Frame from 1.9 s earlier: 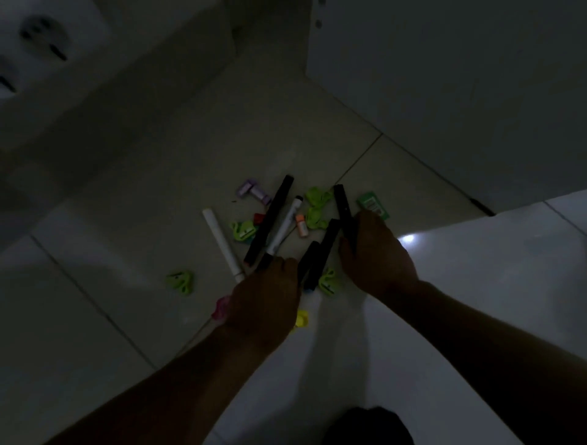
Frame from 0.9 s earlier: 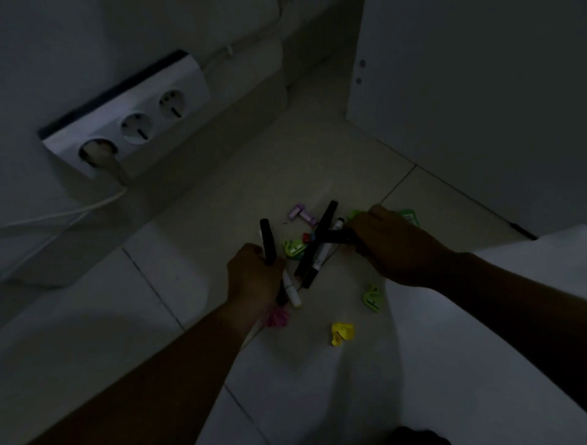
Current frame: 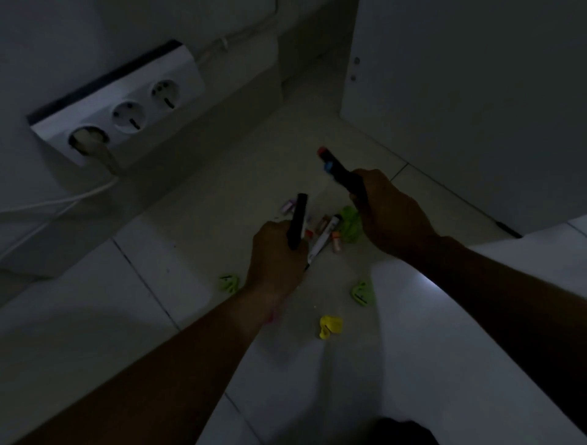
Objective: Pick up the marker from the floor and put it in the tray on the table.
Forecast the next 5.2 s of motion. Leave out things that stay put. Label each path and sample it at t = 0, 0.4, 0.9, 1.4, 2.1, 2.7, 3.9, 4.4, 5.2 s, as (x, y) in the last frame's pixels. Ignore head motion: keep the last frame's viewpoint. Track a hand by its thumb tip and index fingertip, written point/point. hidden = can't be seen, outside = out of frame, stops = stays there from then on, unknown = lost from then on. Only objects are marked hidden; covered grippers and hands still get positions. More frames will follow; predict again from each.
bunch of black markers: (349, 181) (393, 203) (382, 215) (379, 214) hidden hidden hidden hidden hidden
black marker: (296, 229) (330, 239) (327, 232) (290, 214) hidden hidden hidden hidden hidden
white marker with black cap: (321, 240) (332, 227) (326, 223) (307, 219) hidden hidden hidden hidden hidden
left hand: (300, 238)/(302, 244) (321, 240)/(318, 236) (315, 240)/(310, 237) (313, 213)/(306, 229) unknown
right hand: (356, 197)/(351, 177) (381, 194)/(375, 191) (371, 214)/(359, 208) (369, 207)/(356, 197) unknown

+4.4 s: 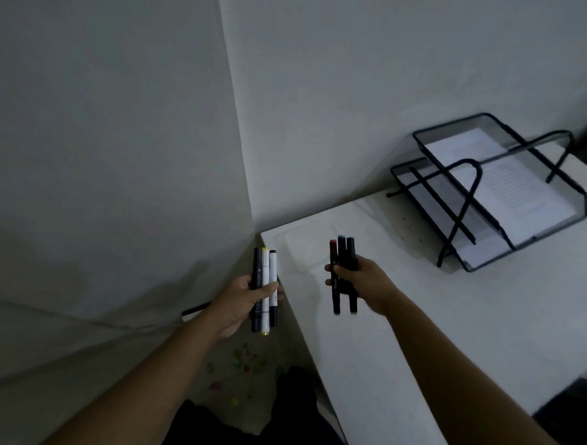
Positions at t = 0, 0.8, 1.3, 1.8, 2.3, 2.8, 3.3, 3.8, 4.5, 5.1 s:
bunch of black markers: (343, 274) (306, 243) (317, 255) (315, 253) (312, 257) (313, 259) stops
black marker: (257, 289) (261, 282) (260, 277) (261, 281) (261, 282) (266, 277) (297, 241) (273, 245) (280, 234) (305, 232)
white marker with yellow ends: (265, 291) (270, 281) (269, 278) (270, 282) (269, 283) (275, 277) (305, 241) (322, 226) (304, 249) (313, 250)
white marker with black cap: (273, 286) (276, 278) (275, 274) (276, 278) (275, 280) (281, 273) (309, 248) (284, 246) (291, 236) (316, 240)
left hand: (275, 284)/(279, 282) (280, 272)/(281, 272) (278, 270)/(281, 271) (279, 273)/(281, 273) (279, 274)/(279, 274) (284, 269)/(285, 270) (316, 244)/(310, 243) (289, 247)/(284, 247) (293, 239)/(290, 237) (309, 237)/(304, 241)
right hand: (336, 269)/(333, 261) (310, 244)/(304, 242) (325, 257)/(319, 255) (319, 255)/(310, 250) (322, 253)/(310, 243) (324, 245)/(314, 244) (313, 220)/(312, 218) (333, 218)/(334, 215) (326, 251)/(316, 241) (327, 236)/(325, 234)

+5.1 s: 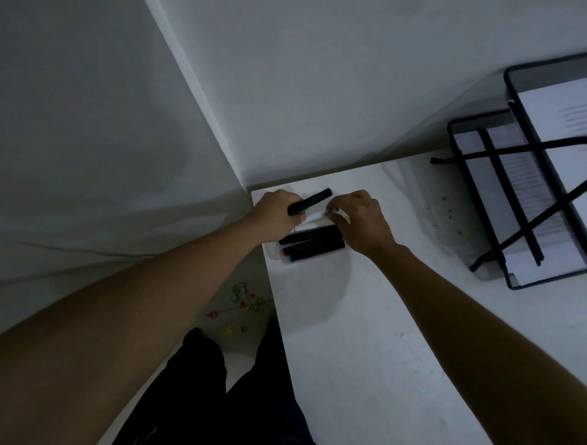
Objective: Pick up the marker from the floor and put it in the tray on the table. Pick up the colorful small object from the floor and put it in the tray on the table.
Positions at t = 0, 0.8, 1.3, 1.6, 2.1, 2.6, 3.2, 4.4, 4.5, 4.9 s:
black marker: (303, 205) (317, 217) (309, 219) (305, 220) (310, 221) (310, 221) (310, 221) hidden hidden hidden
left hand: (304, 214)/(298, 218) (312, 218)/(310, 203) (292, 233)/(279, 224) (292, 240)/(283, 223) (263, 250)/(265, 232) (162, 308)/(172, 288) (115, 367)/(127, 346) (218, 321)/(221, 314) (216, 321)/(218, 314) (213, 313)/(216, 305)
right hand: (331, 214)/(330, 209) (339, 218)/(335, 206) (328, 226)/(326, 215) (317, 234)/(319, 215) (341, 228)/(333, 216) (227, 308)/(229, 298) (168, 373)/(176, 360) (237, 334)/(243, 321) (239, 333)/(244, 322) (242, 323)/(246, 316)

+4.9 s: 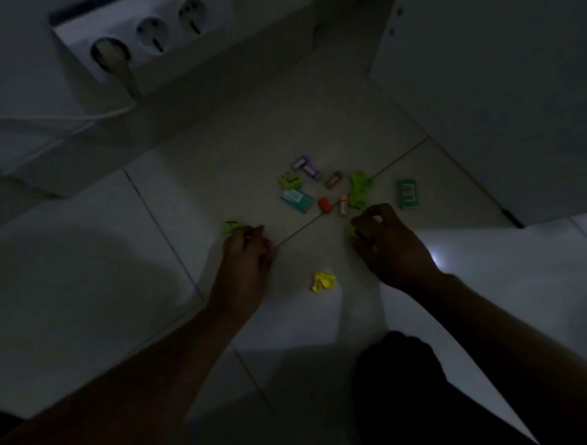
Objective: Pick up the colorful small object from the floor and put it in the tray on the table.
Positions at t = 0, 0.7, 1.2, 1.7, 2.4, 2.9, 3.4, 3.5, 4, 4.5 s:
pink plastic clip: (266, 246) (257, 215) (293, 169) (305, 170) (303, 188) (323, 202) (339, 159) (352, 138) hidden hidden
yellow plastic clip: (323, 282) (323, 282) (323, 282) (323, 282) (320, 297) (343, 256) (386, 172) (400, 155) hidden hidden
green plastic clip: (290, 181) (290, 181) (297, 180) (298, 187) (299, 197) hidden hidden hidden hidden hidden
bunch of green plastic clips: (359, 189) (350, 186) (340, 180) (359, 195) (327, 279) (352, 240) (399, 173) (416, 157) hidden hidden
left hand: (266, 253)/(261, 233) (265, 221)/(257, 219) (297, 171)/(290, 175) (313, 173)/(303, 174) (311, 198)/(300, 177) (326, 210)/(319, 190) (346, 167)/(336, 148) (361, 145)/(357, 129) unknown
right hand: (353, 241)/(352, 223) (357, 211)/(353, 194) (346, 201)/(339, 172) (359, 200)/(351, 181) (329, 295)/(310, 276) (349, 257)/(341, 237) (395, 177)/(388, 168) (412, 159)/(406, 154) unknown

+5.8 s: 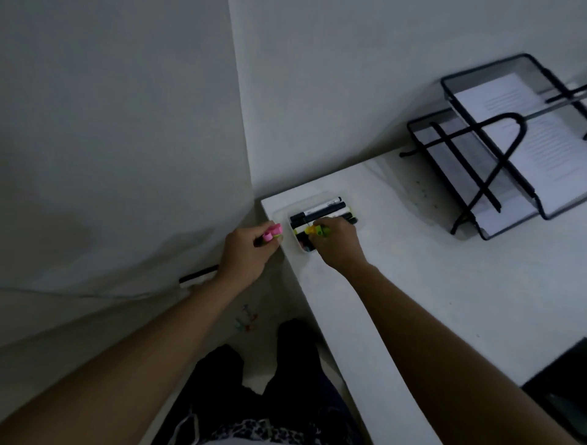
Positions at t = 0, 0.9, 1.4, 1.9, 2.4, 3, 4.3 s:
pink plastic clip: (272, 233) (277, 226) (274, 225) (280, 224) (283, 224) (281, 224) (319, 218)
bunch of green plastic clips: (323, 230) (304, 219) (305, 218) (308, 219) (309, 220) (306, 225) hidden
left hand: (280, 239)/(274, 221) (288, 228)/(278, 213) (284, 227)/(274, 212) (288, 226)/(279, 211) (291, 226)/(284, 210) (290, 226)/(280, 210) (332, 216)/(328, 209)
right hand: (314, 237)/(317, 229) (312, 231)/(304, 223) (313, 224)/(304, 209) (315, 225)/(311, 208) (317, 223)/(315, 216) (308, 223)/(306, 219) (341, 195)/(333, 204)

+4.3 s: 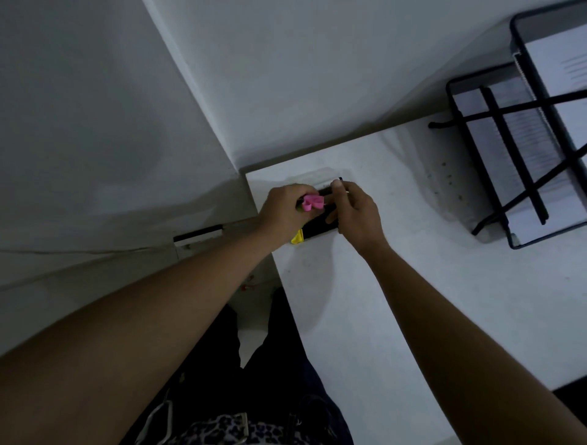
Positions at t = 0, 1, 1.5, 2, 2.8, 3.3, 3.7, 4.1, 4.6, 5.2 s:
pink plastic clip: (312, 202) (293, 189) (310, 193) (316, 208) (317, 206) (328, 202) (328, 202) hidden hidden hidden
green plastic clip: hidden hidden hidden (300, 209) (287, 205) (287, 205) (287, 205) hidden hidden hidden
left hand: (323, 208)/(320, 198) (311, 195)/(298, 178) (316, 202)/(315, 180) (302, 217)/(306, 197) (264, 236)/(271, 223) (159, 320)/(166, 308) (160, 336)/(165, 326) (223, 309)/(223, 303) (244, 297)/(244, 290) (240, 287)/(241, 284)
right hand: (337, 183)/(327, 191) (331, 212)/(330, 211) (336, 201)/(334, 196) (318, 203)/(320, 201) (326, 209)/(322, 205) (207, 301)/(208, 292) (214, 326)/(216, 319) (249, 306)/(251, 301) (262, 293)/(275, 278) (253, 289)/(253, 280)

